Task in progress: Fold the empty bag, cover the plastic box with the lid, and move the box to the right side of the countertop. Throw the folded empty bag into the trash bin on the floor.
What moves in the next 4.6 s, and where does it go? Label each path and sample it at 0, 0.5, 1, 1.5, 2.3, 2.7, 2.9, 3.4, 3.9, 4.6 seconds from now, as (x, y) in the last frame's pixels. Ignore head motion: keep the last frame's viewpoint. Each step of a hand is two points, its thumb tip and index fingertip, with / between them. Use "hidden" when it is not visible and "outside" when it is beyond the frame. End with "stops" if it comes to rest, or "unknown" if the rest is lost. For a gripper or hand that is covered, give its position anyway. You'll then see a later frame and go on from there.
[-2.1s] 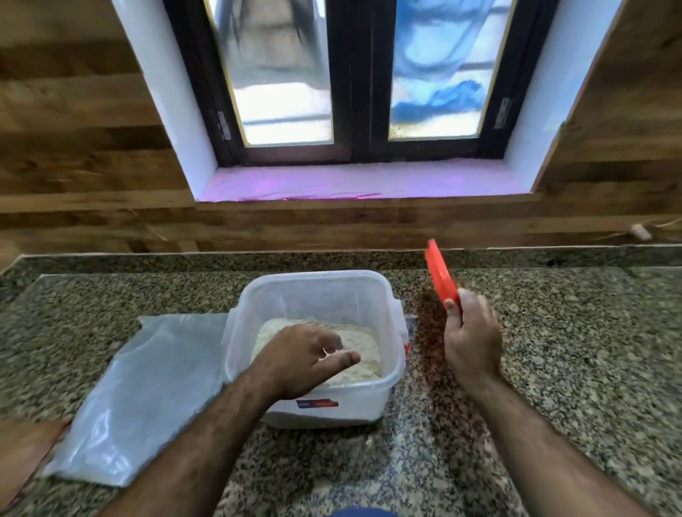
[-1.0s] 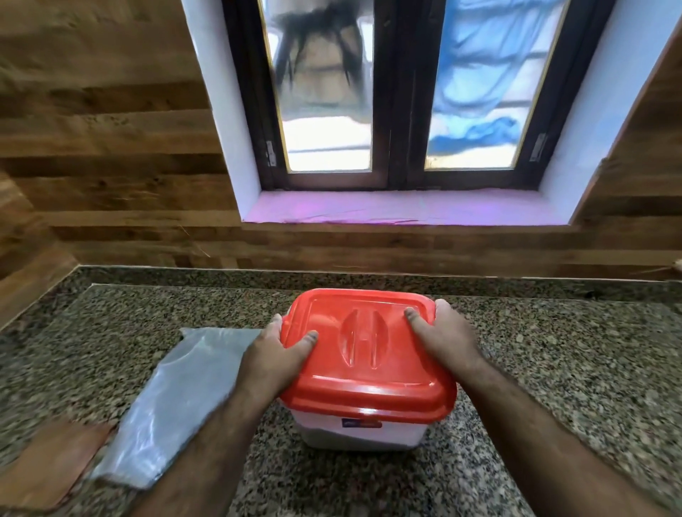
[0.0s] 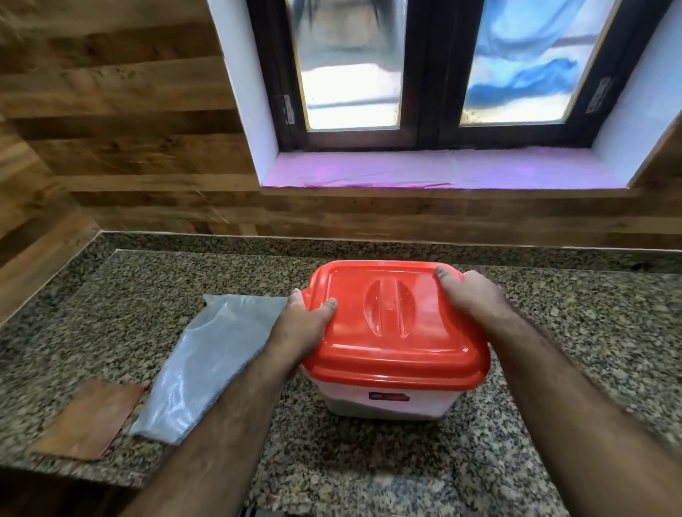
red plastic lid: (392, 318) (392, 320) (391, 319) (389, 314) (404, 220) (405, 218) (395, 221) stops
translucent plastic box of powder: (388, 386) (388, 386) (388, 386) (390, 382) (402, 277) (401, 277) (397, 272) stops
empty whitish plastic bag: (216, 362) (216, 362) (216, 362) (216, 362) (216, 362) (216, 362) (216, 362) (216, 362) (196, 362) (185, 350)
left hand: (336, 292)/(306, 286) (345, 318)/(334, 322) (330, 289)/(302, 289) (364, 337)/(344, 306) (390, 228)/(375, 216) (391, 225)/(371, 206) (377, 256)/(359, 219) (262, 334)/(253, 319) (182, 350)/(186, 349) (175, 359)/(177, 345)
right hand: (438, 265)/(458, 286) (425, 287)/(425, 316) (430, 280)/(462, 295) (406, 339)/(436, 310) (422, 226)/(438, 219) (423, 223)/(441, 218) (401, 268)/(430, 235) (306, 356)/(309, 351) (268, 362)/(280, 363) (278, 362)/(274, 354)

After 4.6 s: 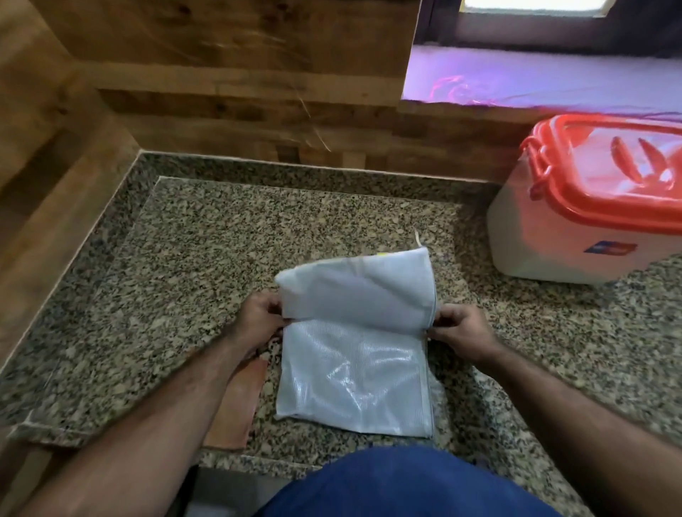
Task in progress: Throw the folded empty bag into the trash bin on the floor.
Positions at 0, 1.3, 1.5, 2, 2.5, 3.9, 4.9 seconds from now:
empty whitish plastic bag: (358, 339) (355, 376) (352, 344) (363, 341) (376, 444) outside outside
left hand: (293, 328)/(298, 314) (351, 338)/(362, 332) (338, 311)/(348, 295) (322, 322)/(319, 301) (304, 429)/(308, 423) outside outside
right hand: (429, 338)/(424, 328) (440, 330)/(432, 306) (445, 292)/(440, 293) (404, 345)/(392, 289) (393, 334)/(383, 338) outside outside

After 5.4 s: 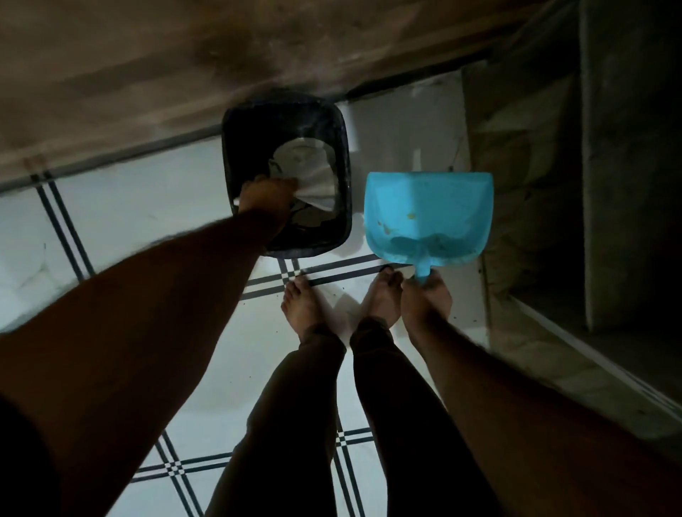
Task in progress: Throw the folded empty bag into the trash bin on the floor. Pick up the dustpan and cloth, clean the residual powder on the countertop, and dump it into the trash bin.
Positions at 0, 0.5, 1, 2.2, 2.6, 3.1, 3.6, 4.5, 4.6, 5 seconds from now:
empty whitish plastic bag: (312, 183) (299, 195) (208, 280) hidden hidden hidden hidden hidden hidden hidden
light blue dustpan: (428, 219) (421, 206) (660, 92) hidden hidden hidden hidden hidden outside outside
right hand: (409, 276)/(414, 275) (408, 283)/(414, 276) (603, 449)/(636, 481) unknown

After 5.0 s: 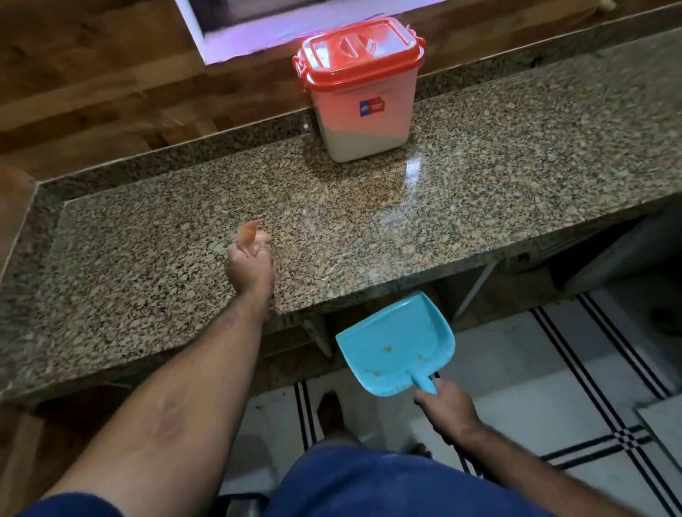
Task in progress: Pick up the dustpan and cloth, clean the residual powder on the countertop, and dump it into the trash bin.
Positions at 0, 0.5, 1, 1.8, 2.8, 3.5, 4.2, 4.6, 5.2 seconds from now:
light blue dustpan: (396, 344) (379, 331) (384, 318) (391, 314) (413, 309) (453, 303) (433, 312) (375, 326) (368, 325)
orange cloth: (250, 237) (373, 266) (344, 264) (339, 245) (365, 240) (448, 249) (459, 241) (304, 258) (331, 262)
left hand: (261, 250)/(250, 235) (368, 265)/(385, 261) (348, 263)/(361, 264) (338, 236)/(344, 236) (365, 227)/(373, 232) (444, 250)/(461, 252) (448, 251)/(473, 249) (304, 266)/(313, 257) (325, 267)/(339, 261)
right hand: (421, 399)/(427, 406) (395, 379)/(402, 384) (397, 361)/(401, 367) (410, 354)/(412, 358) (434, 350)/(434, 353) (464, 340)/(465, 342) (451, 351)/(451, 353) (407, 358)/(407, 358) (396, 356)/(399, 356)

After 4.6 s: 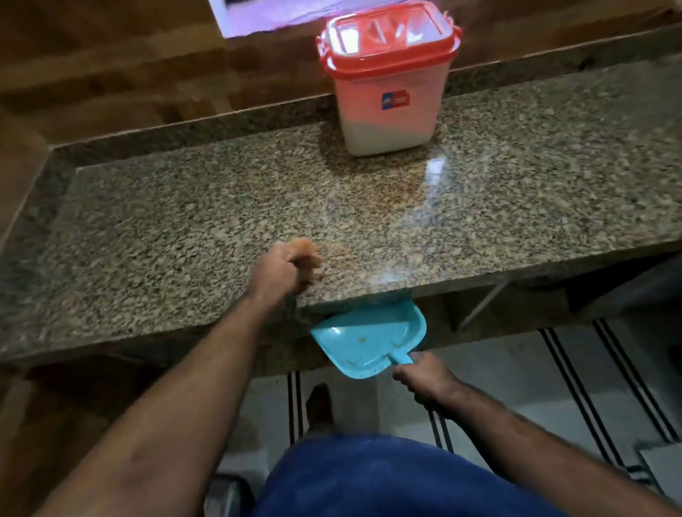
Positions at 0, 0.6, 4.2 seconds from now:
light blue dustpan: (370, 337) (363, 335) outside
orange cloth: (304, 257) (330, 268) hidden
left hand: (302, 266)/(313, 257) (323, 272)/(337, 268) unknown
right hand: (398, 376)/(399, 375) (387, 373)/(390, 372) outside

